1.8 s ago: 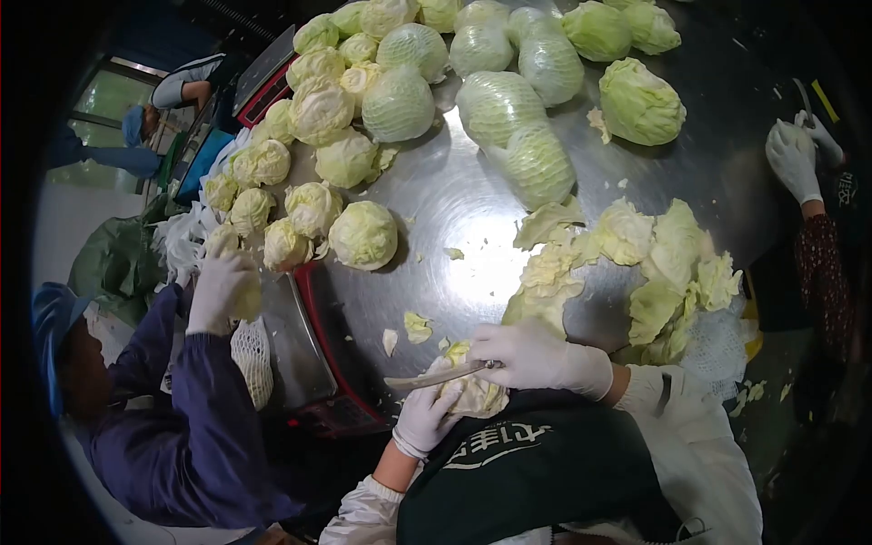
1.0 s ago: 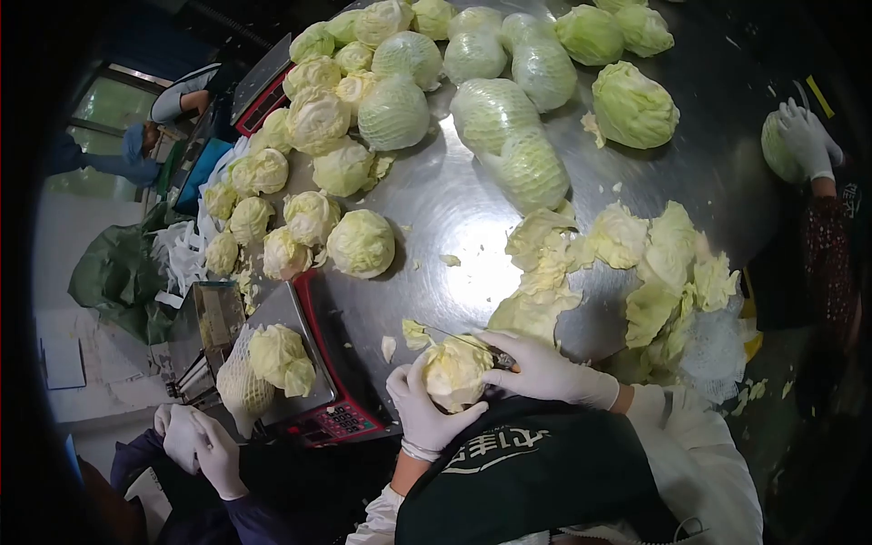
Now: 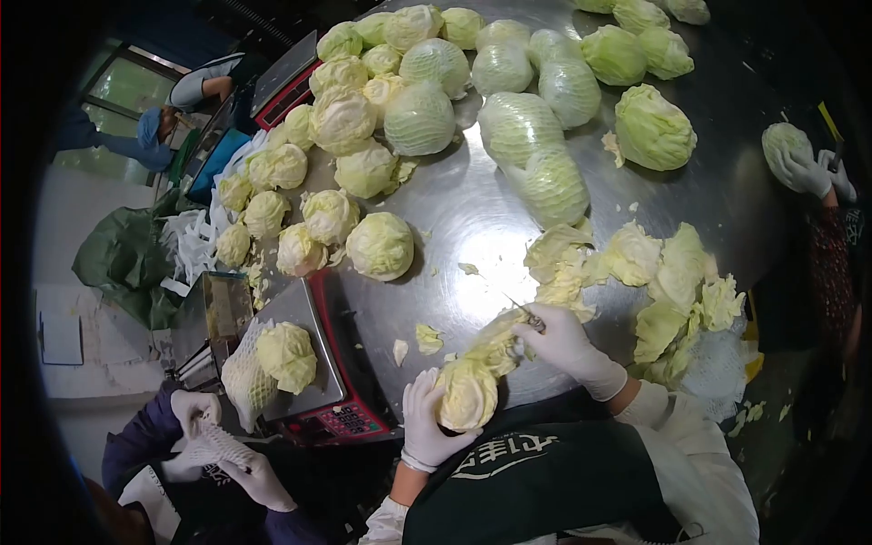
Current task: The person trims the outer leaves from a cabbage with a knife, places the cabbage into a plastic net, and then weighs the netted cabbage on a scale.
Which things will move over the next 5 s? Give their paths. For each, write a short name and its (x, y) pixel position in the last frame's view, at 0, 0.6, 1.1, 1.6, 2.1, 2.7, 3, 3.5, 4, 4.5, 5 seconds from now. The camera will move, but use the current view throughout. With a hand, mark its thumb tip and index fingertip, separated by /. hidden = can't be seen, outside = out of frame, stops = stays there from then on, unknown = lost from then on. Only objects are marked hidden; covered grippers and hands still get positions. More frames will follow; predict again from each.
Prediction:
curved knife: (518, 308) (518, 351) (537, 336) (492, 416) (530, 355) (585, 293) (731, 312) (673, 300) (540, 329) (629, 330) (462, 225)
pale yellow cabbage: (465, 394) (481, 386) (458, 368) (360, 291) (291, 227) (291, 197) stops
small light green cabbage: (553, 187) (553, 187) (553, 187) (553, 187) (553, 187) (553, 187) (553, 187) (558, 189) (503, 320) stops
large pale green cabbage: (519, 129) (519, 129) (519, 129) (519, 129) (519, 129) (519, 129) (519, 129) (524, 129) (525, 256) (516, 248) (495, 239)
clear plastic bag: (534, 157) (534, 157) (534, 157) (534, 157) (534, 157) (534, 157) (534, 157) (538, 157) (516, 281) (510, 277) (496, 279)
white foam net: (553, 187) (553, 187) (553, 187) (553, 187) (553, 187) (553, 187) (553, 187) (561, 193) (503, 320) stops
white foam net: (519, 129) (519, 129) (519, 129) (519, 129) (519, 129) (519, 129) (519, 129) (524, 129) (525, 256) (516, 248) (495, 239)
pile of loose cabbage leaves: (643, 286) (643, 286) (643, 286) (643, 286) (643, 286) (695, 298) (697, 367) hidden hidden hidden hidden
left hand: (478, 425)/(442, 383) (479, 430)/(467, 359) (415, 378)/(480, 355) unknown
right hand: (519, 325)/(526, 315) (518, 378)/(514, 325) (526, 363)/(524, 310) (504, 422)/(484, 408) (539, 405)/(533, 371) (614, 318)/(614, 298) (714, 326)/(724, 306) (669, 336)/(678, 318) (574, 355)/(574, 336) (635, 359)/(643, 340) (496, 261)/(498, 213)

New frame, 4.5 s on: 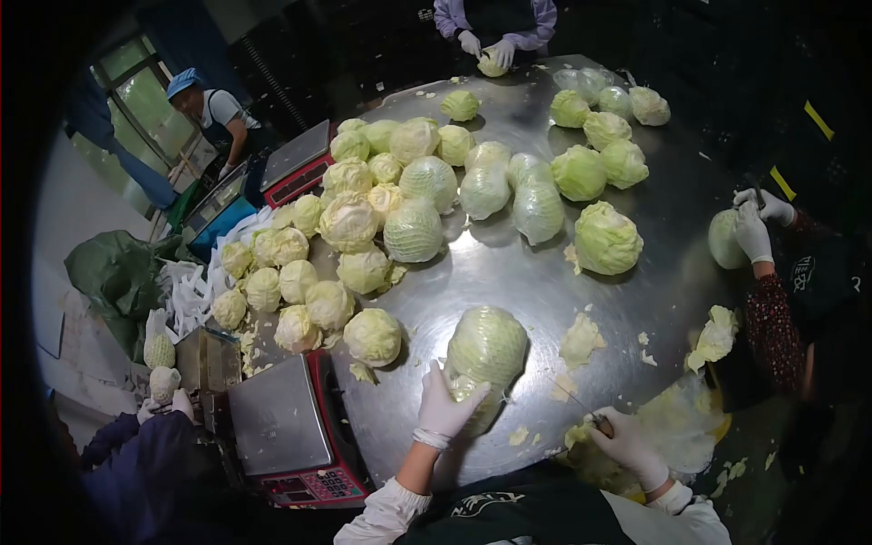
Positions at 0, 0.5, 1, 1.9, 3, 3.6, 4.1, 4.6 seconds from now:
curved knife: (583, 407) (446, 325) (489, 293) (472, 345) (486, 330) (537, 285) (521, 339) (482, 366)
small light green cabbage: (471, 405) (472, 402) (483, 394) (448, 417) (436, 383) (423, 390) (462, 428) (468, 430)
large pale green cabbage: (488, 345) (470, 337) (476, 326) (448, 350) (536, 273) stops
clear plastic bag: (482, 368) (471, 368) (479, 351) (449, 378) (448, 352) (492, 317) (541, 291) (541, 291)
white foam net: (471, 405) (472, 402) (483, 395) (448, 417) (437, 384) (425, 390) (463, 425) (470, 431)
white foam net: (488, 345) (470, 337) (476, 326) (448, 350) (536, 273) stops
left hand: (492, 399)/(438, 361) (488, 404)/(456, 381) (512, 403)/(487, 365) (461, 435)/(440, 410) (413, 381)/(417, 365) (393, 394)/(420, 367) (468, 437)/(452, 409) (460, 413)/(450, 403)
right hand: (589, 430)/(596, 415) (471, 354)/(474, 317) (483, 340)/(503, 299) (457, 369)/(471, 330) (472, 349)/(478, 345) (528, 298)/(534, 299) (514, 373)/(513, 357) (473, 405)/(475, 399)

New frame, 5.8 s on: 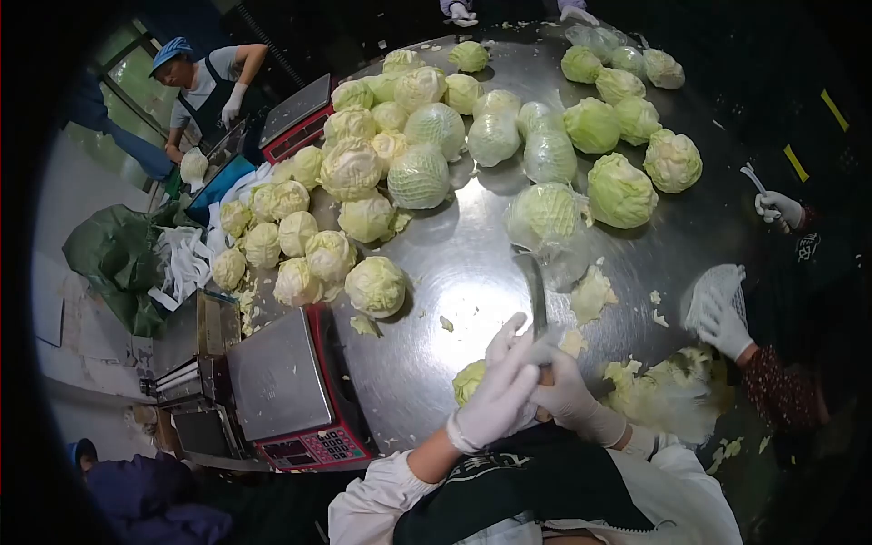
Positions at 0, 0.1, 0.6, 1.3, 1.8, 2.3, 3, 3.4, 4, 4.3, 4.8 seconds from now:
curved knife: (538, 313) (587, 305) (584, 364) (516, 376) (522, 344) (509, 378) (516, 363) (525, 372) (497, 367) (534, 337) (505, 375)
small light green cabbage: (476, 386) (476, 386) (475, 373) (504, 365) (510, 372) (479, 399) (433, 385) (478, 383) (487, 378) (510, 393) (498, 385)
left hand: (516, 364)/(513, 317) (523, 374)/(515, 318) (478, 388)/(460, 358) (511, 374)/(480, 344) (521, 389)/(492, 361) (492, 416)/(455, 378) (431, 377)/(470, 363) (477, 383)/(459, 365) (499, 383)/(470, 366) (514, 397)/(486, 372) (513, 392)/(484, 372)
right hand: (526, 376)/(525, 350) (561, 376)/(561, 357) (593, 400)/(596, 371) (543, 410)/(541, 376) (544, 381)/(548, 357) (516, 407)/(511, 380) (536, 389)/(520, 387) (530, 392)/(525, 366) (521, 388)/(518, 353) (530, 360)/(527, 337) (530, 395)/(530, 360)

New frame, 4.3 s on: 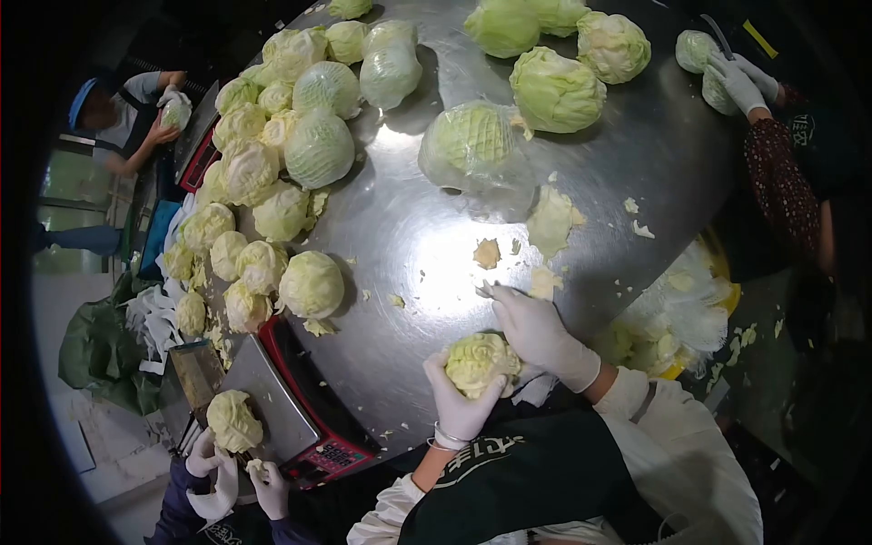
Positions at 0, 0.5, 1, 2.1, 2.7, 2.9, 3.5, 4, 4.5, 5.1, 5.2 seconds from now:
curved knife: (490, 294) (467, 351) (466, 333) (546, 291) (493, 393) (504, 302) (515, 329) (670, 266) (516, 330) (509, 292) (583, 279)
small light green cabbage: (481, 367) (466, 361) (468, 374) (439, 365) (392, 361) (376, 379) (401, 349) (633, 296) (274, 280) hidden hidden
left hand: (487, 368)/(448, 350) (484, 364)/(446, 348) (478, 390)/(436, 351) (450, 368)/(406, 349) (361, 359)/(383, 334) (360, 358)/(389, 334) (388, 332)/(430, 311) (543, 266)/(526, 226) (238, 285)/(275, 257) (360, 156)/(342, 143) (425, 136)/(393, 120)
right hand: (493, 323)/(482, 296) (503, 366)/(491, 325) (504, 348)/(488, 316) (529, 320)/(525, 290) (499, 421)/(487, 386) (506, 360)/(511, 309) (506, 368)/(507, 304) (651, 321)/(635, 299) (518, 398)/(492, 367) (550, 307)/(535, 283) (602, 305)/(598, 282)

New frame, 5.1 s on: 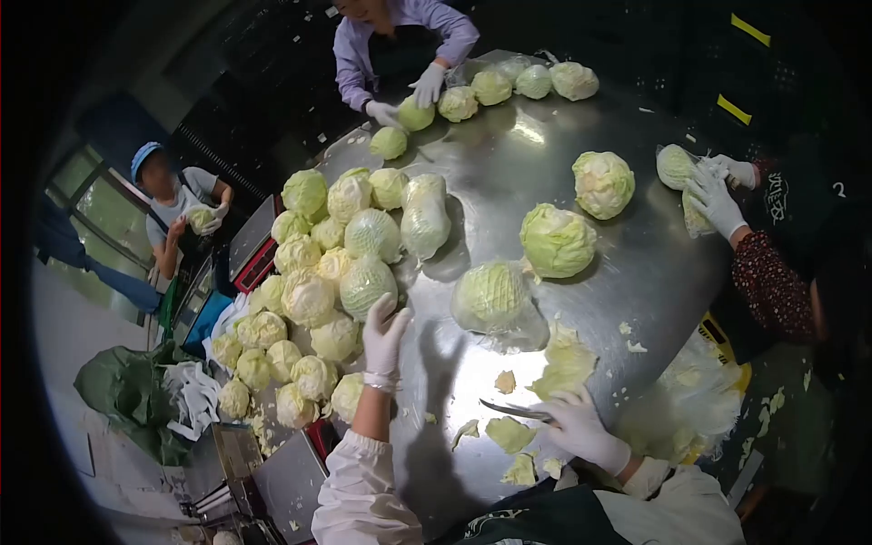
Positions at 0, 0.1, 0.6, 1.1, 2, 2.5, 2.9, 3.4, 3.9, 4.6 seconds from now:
curved knife: (520, 411) (582, 397) (592, 369) (485, 398) (495, 365) (497, 385) (511, 411) (588, 395) (512, 419) hidden
large pale green cabbage: (490, 297) (490, 297) (491, 356) (496, 426) (500, 436) (493, 446) (463, 443) (475, 448) (476, 457) (404, 451)
clear plastic bag: (501, 309) (501, 309) (508, 373) (511, 446) (520, 450) (516, 465) (490, 453) (517, 460) (517, 457) (639, 421)
white foam net: (490, 297) (490, 297) (491, 356) (497, 429) (505, 441) (504, 454) (477, 442) (508, 455) (506, 452) (638, 410)
left hand: (406, 310)/(391, 295) (454, 296)/(429, 277) (509, 380)/(468, 339) (516, 439)/(467, 388) (510, 447)/(472, 411) (480, 435)/(478, 425) (415, 414)/(425, 415) (437, 417)/(431, 417) (504, 478)/(464, 447) (372, 463)/(391, 431)
right hand: (554, 421)/(541, 403) (598, 415)/(594, 398) (585, 398)/(589, 377) (499, 421)/(503, 408) (500, 396)/(510, 393) (494, 429)/(496, 426) (501, 455)/(497, 449) (571, 446)/(576, 445) (520, 439)/(523, 431) (676, 407)/(686, 385)

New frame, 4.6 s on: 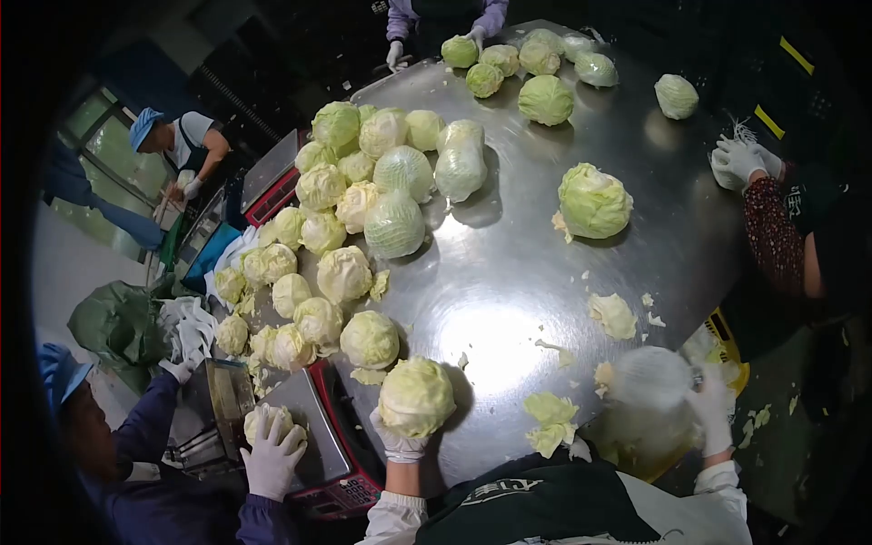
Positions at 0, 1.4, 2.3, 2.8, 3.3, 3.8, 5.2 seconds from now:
curved knife: hidden (537, 394) (675, 346) (522, 391) (500, 391) hidden (507, 384)
large pale green cabbage: (416, 396) (497, 409) (500, 407) (501, 409) (500, 406) (481, 438) (512, 413)
clear plastic bag: (649, 395) (568, 369) (568, 369) hidden hidden hidden hidden
white foam net: (649, 384) (594, 368) (594, 368) hidden hidden hidden hidden
left hand: (384, 406)/(406, 373) (508, 425)/(467, 389) (500, 440)/(460, 399) (517, 434)/(473, 398) (518, 430)/(475, 397) (484, 474)/(455, 435) (533, 436)/(492, 400)
right hand: (686, 385)/(698, 365) (552, 404)/(556, 398) (692, 378)/(697, 365) (555, 414)/(551, 385) (534, 403)/(522, 376) (570, 357)/(566, 344) (533, 408)/(528, 382)

